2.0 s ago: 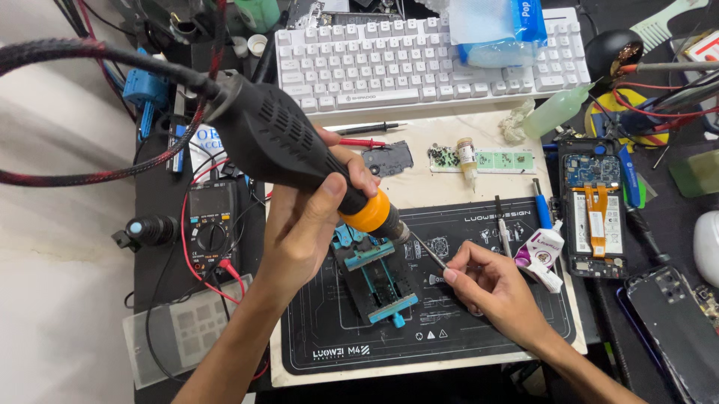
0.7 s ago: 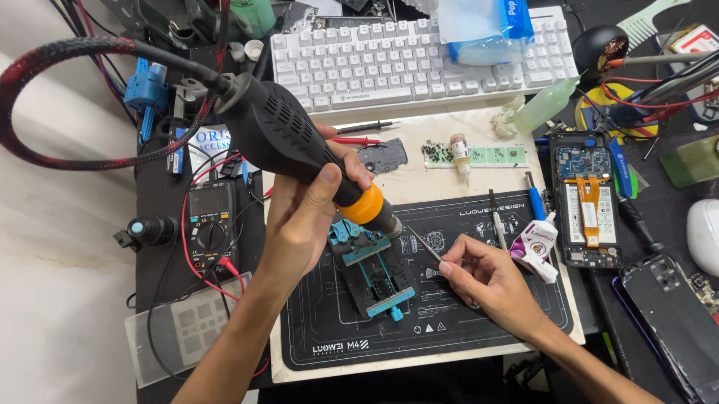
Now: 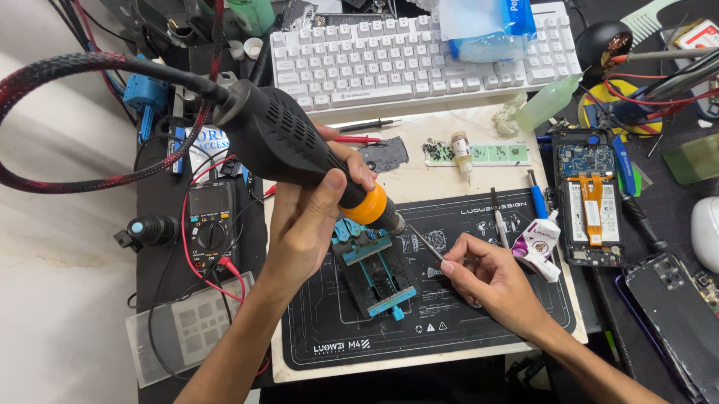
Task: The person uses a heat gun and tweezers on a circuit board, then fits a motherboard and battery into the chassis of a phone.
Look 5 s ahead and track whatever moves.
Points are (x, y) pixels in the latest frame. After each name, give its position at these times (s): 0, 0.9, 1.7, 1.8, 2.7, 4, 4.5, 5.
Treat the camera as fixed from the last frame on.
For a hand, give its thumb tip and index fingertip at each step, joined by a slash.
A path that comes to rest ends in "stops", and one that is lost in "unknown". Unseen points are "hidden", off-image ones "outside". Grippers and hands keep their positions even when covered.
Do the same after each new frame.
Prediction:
metal tweezers: (439, 257) (439, 256) (439, 256) (439, 255) (440, 257) (437, 270) stops
right hand: (445, 266)/(452, 275) (447, 266)/(452, 275) (447, 266)/(451, 274) (447, 266)/(453, 274) (448, 266)/(452, 274) (436, 274)/(439, 279) stops

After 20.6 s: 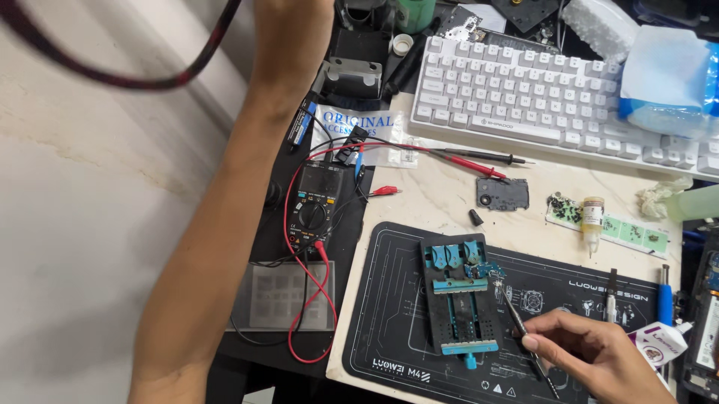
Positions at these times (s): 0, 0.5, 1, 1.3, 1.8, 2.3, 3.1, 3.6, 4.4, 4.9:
metal tweezers: (528, 340) (528, 338) (528, 339) (530, 336) (532, 333) (588, 311) (695, 319) outside (496, 223) (486, 209)
black and teal clamp holder with circuit board: (461, 300) (461, 300) (461, 300) (461, 300) (461, 300) (459, 287) (484, 295) (505, 286) (495, 285) (494, 291)
tiny silver connector: (499, 283) (499, 279) (500, 279) (504, 277) (506, 278) (568, 258) (669, 271) (687, 289) (449, 206) (439, 198)
left hand: outside/(316, 2) outside/(335, 13) outside/(341, 0) outside (397, 91)/(373, 24) (516, 362)/(466, 264) (488, 353)/(502, 278) (467, 330)/(514, 266) (449, 336)/(458, 268) (453, 334)/(458, 264)
right hand: (530, 342)/(525, 334) (530, 339)/(525, 332) (527, 337)/(523, 332) (527, 334)/(525, 335) (531, 336)/(524, 334) (589, 322)/(584, 316) (691, 334)/(703, 324) (718, 338)/outside (501, 233)/(501, 218) (489, 219)/(493, 210)

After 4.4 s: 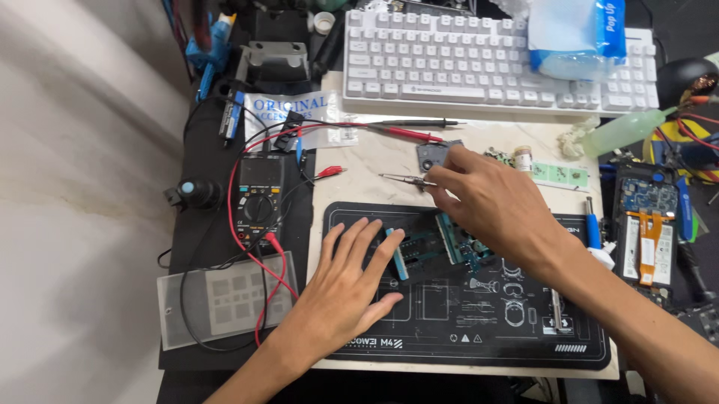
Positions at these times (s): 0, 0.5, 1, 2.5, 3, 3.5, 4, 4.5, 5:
metal tweezers: (430, 185) (420, 174) (423, 173) (418, 174) (412, 177) (412, 175) (412, 181) (410, 167) (425, 165)
tiny silver connector: (382, 175) (372, 169) (364, 170) (364, 170) (362, 175) (361, 178) (365, 177) (363, 163) (364, 169)
left hand: (402, 302)/(399, 234) (406, 299)/(399, 230) (408, 295)/(400, 226) (381, 247)/(366, 203) (327, 202)/(351, 169) (333, 191)/(346, 168) (339, 195)/(357, 176) (340, 178)/(342, 161) (354, 179)/(335, 174)
right hand: (435, 193)/(434, 179) (424, 182)/(426, 173) (426, 178)/(430, 177) (417, 178)/(421, 174) (413, 182)/(417, 179) (412, 183)/(415, 176) (411, 185)/(413, 181) (415, 177)/(419, 166) (435, 175)/(421, 158)

